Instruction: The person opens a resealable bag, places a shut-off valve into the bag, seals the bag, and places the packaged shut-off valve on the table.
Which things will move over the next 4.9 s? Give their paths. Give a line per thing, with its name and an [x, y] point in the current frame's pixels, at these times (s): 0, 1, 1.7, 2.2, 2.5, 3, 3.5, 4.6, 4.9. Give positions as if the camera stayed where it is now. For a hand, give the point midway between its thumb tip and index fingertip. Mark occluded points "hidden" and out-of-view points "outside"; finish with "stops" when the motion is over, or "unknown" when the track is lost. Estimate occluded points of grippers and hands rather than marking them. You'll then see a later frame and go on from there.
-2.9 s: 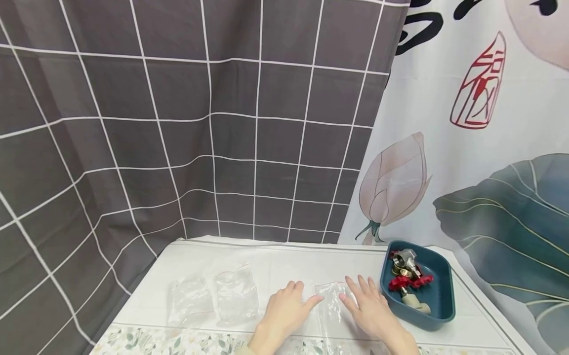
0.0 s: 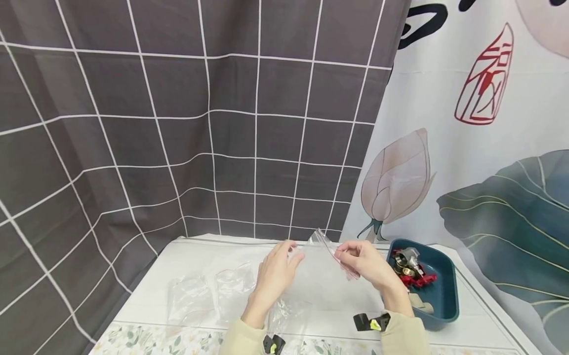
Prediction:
left hand: [303, 252] [301, 262] [294, 269] [297, 248] [302, 255] stops
right hand: [340, 259] [333, 253] [342, 250] [334, 252] [332, 253] [351, 242] [407, 241] [431, 266] [427, 272]

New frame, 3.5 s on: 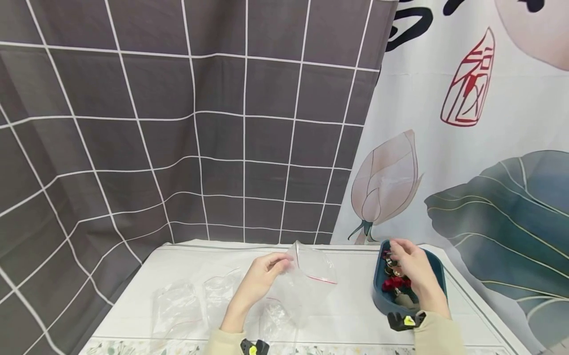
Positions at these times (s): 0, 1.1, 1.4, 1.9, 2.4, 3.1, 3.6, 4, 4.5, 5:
silver shut-off valve with red handwheel: [407, 268] [407, 268] [407, 268] [403, 268] [404, 260] [406, 248] [392, 241] [371, 235] [346, 240] [328, 250]
right hand: [397, 242] [420, 266] [417, 273] [416, 279] unknown

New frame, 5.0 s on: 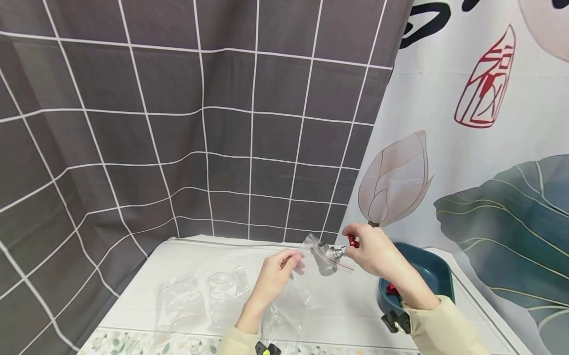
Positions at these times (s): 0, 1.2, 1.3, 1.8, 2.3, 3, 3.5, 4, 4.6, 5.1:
clear resealable bag with red zip line: [317, 277] [317, 289] [318, 289] [325, 293] [326, 292] [329, 291] [332, 293] [337, 295] [337, 295] [332, 299]
silver shut-off valve with red handwheel: [336, 252] [321, 283] [322, 284] [321, 280] [322, 278] [330, 295] [333, 303] stops
left hand: [304, 258] [327, 267] [328, 267] [323, 259] [323, 259] [330, 279] [324, 285] [328, 276] [324, 275] [323, 273]
right hand: [350, 243] [323, 268] [324, 269] [327, 257] unknown

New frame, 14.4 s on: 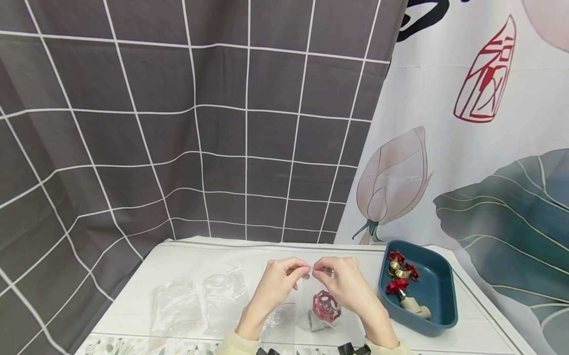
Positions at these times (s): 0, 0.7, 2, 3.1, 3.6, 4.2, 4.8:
right hand: [316, 276] [317, 278] [327, 282] [329, 281] [328, 283] [329, 281] [333, 281]

